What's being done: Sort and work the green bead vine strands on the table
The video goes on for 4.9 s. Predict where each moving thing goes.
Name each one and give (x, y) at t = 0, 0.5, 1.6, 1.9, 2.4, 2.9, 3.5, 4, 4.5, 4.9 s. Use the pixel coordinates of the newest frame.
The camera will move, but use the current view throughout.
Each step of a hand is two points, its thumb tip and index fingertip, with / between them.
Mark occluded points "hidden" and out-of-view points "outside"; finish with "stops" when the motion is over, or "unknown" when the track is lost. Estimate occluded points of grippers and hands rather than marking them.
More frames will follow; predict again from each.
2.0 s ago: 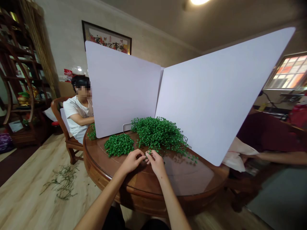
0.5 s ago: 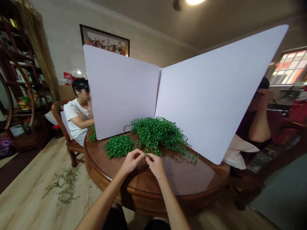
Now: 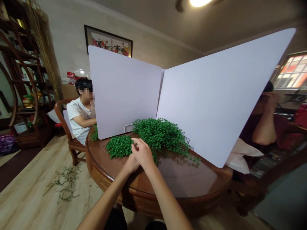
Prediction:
green bead vine strand: (143, 161) (147, 162) (147, 162) (150, 162) (147, 161) (148, 163) (142, 165) (142, 167) (146, 161) (145, 161)
left hand: (144, 156)/(145, 152) (143, 158)/(147, 157) (144, 161)/(145, 160) (147, 164)/(146, 163) (147, 158)/(146, 160) (147, 161)/(146, 163) (145, 159)/(146, 158) (147, 161)/(146, 161) (146, 158)/(146, 159) (146, 158)/(146, 159)
right hand: (134, 145)/(131, 138) (148, 153)/(145, 155) (147, 162)/(145, 163) (151, 158)/(148, 159) (149, 160)/(145, 156) (150, 159)/(147, 158) (139, 150)/(136, 147) (124, 143)/(123, 134) (151, 150)/(149, 148) (146, 155)/(147, 152)

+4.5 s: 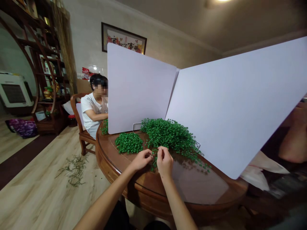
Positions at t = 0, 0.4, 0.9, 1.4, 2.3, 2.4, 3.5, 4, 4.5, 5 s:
green bead vine strand: (154, 160) (153, 160) (152, 160) (153, 159) (153, 161) (153, 162) (155, 162) (149, 165) (152, 164) (150, 150)
left hand: (154, 157)/(154, 158) (154, 157)/(154, 158) (152, 153)/(151, 156) (154, 155)/(153, 159) (151, 150)/(151, 156) (151, 150)/(150, 156) (154, 157)/(153, 162) (153, 157)/(153, 159) (151, 156)/(152, 157) (149, 142)/(150, 144)
right hand: (160, 150)/(157, 148) (154, 154)/(155, 151) (152, 157)/(153, 157) (156, 155)/(156, 156) (158, 155)/(154, 151) (158, 155)/(154, 151) (161, 154)/(158, 153) (146, 150)/(143, 142) (135, 134)/(131, 134) (160, 136)/(156, 135)

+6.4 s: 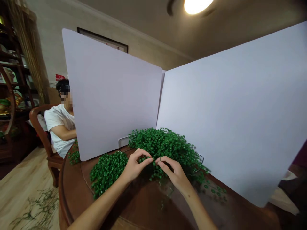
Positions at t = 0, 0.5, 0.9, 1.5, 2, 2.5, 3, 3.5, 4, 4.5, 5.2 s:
green bead vine strand: (158, 171) (159, 175) (154, 180) (159, 183) (157, 181) (157, 183) (155, 184) (154, 184) (153, 178) (153, 174) (154, 170)
left hand: (152, 159)/(151, 159) (153, 160)/(154, 162) (151, 160)/(150, 166) (155, 165)/(154, 171) (150, 158)/(149, 160) (126, 161)/(127, 160) (156, 173)/(153, 173) (151, 169)/(150, 167) (147, 169)/(149, 167) (148, 167)/(149, 163) (153, 169)/(152, 167)
right hand: (159, 162)/(156, 164) (157, 164)/(156, 160) (153, 167)/(152, 163) (156, 165)/(158, 163) (155, 165)/(155, 161) (157, 162)/(155, 160) (156, 163)/(156, 162) (151, 168)/(151, 168) (155, 165)/(153, 170) (154, 168)/(152, 162) (157, 170)/(152, 165)

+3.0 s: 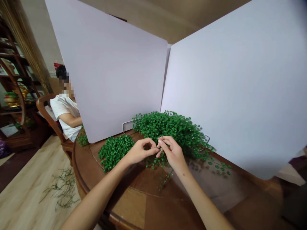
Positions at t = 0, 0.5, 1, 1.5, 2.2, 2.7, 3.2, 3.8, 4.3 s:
green bead vine strand: (159, 159) (158, 160) (156, 155) (156, 151) (157, 148) (157, 150) (158, 156) (165, 160) (164, 158)
left hand: (160, 150)/(156, 150) (154, 147)/(153, 145) (150, 148)/(153, 146) (151, 145)/(153, 142) (156, 146)/(155, 145) (158, 146)/(157, 147) (156, 145)/(155, 147) (157, 143)/(154, 143) (134, 138)/(132, 140)
right hand: (160, 141)/(160, 141) (155, 146)/(154, 146) (158, 143)/(156, 148) (157, 146)/(156, 141) (161, 147)/(155, 143) (161, 146)/(157, 145) (159, 144)/(157, 146) (166, 138)/(164, 138) (160, 141)/(160, 140)

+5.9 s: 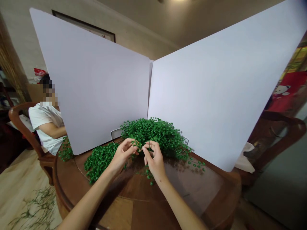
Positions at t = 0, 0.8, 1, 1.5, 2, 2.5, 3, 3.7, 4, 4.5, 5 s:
green bead vine strand: (143, 158) (146, 159) (143, 166) (141, 170) (144, 171) (144, 175) (145, 171) (146, 173) (148, 177) (152, 178) (153, 174)
left hand: (138, 147)/(137, 142) (140, 147)/(136, 148) (140, 148)/(138, 147) (141, 150)/(139, 151) (143, 151)/(141, 151) (143, 153)/(139, 154) (149, 161)/(146, 163) (120, 146)/(123, 145) (142, 157)/(143, 154) (145, 166)/(149, 169) (115, 150)/(117, 149)
right hand: (145, 147)/(147, 145) (153, 150)/(154, 144) (141, 153)/(141, 150) (144, 152)/(142, 152) (148, 151)/(146, 152) (146, 153)/(145, 157) (151, 149)/(149, 150) (146, 153)/(143, 152) (145, 154)/(141, 155) (149, 151)/(147, 157) (148, 150)/(146, 151)

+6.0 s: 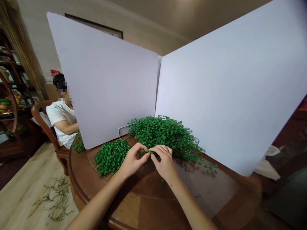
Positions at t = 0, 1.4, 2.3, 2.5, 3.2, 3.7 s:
green bead vine strand: (150, 157) (151, 158) (161, 171) (161, 175) (160, 176) (153, 173)
left hand: (149, 153)/(148, 152) (147, 152)/(147, 152) (153, 161)/(154, 163) (138, 145)/(138, 147) (149, 152)/(148, 152) (147, 153)/(146, 155)
right hand: (152, 152)/(149, 152) (151, 153)/(148, 152) (156, 150)/(153, 152) (157, 147)/(154, 149) (153, 151)/(150, 150) (151, 153)/(146, 151)

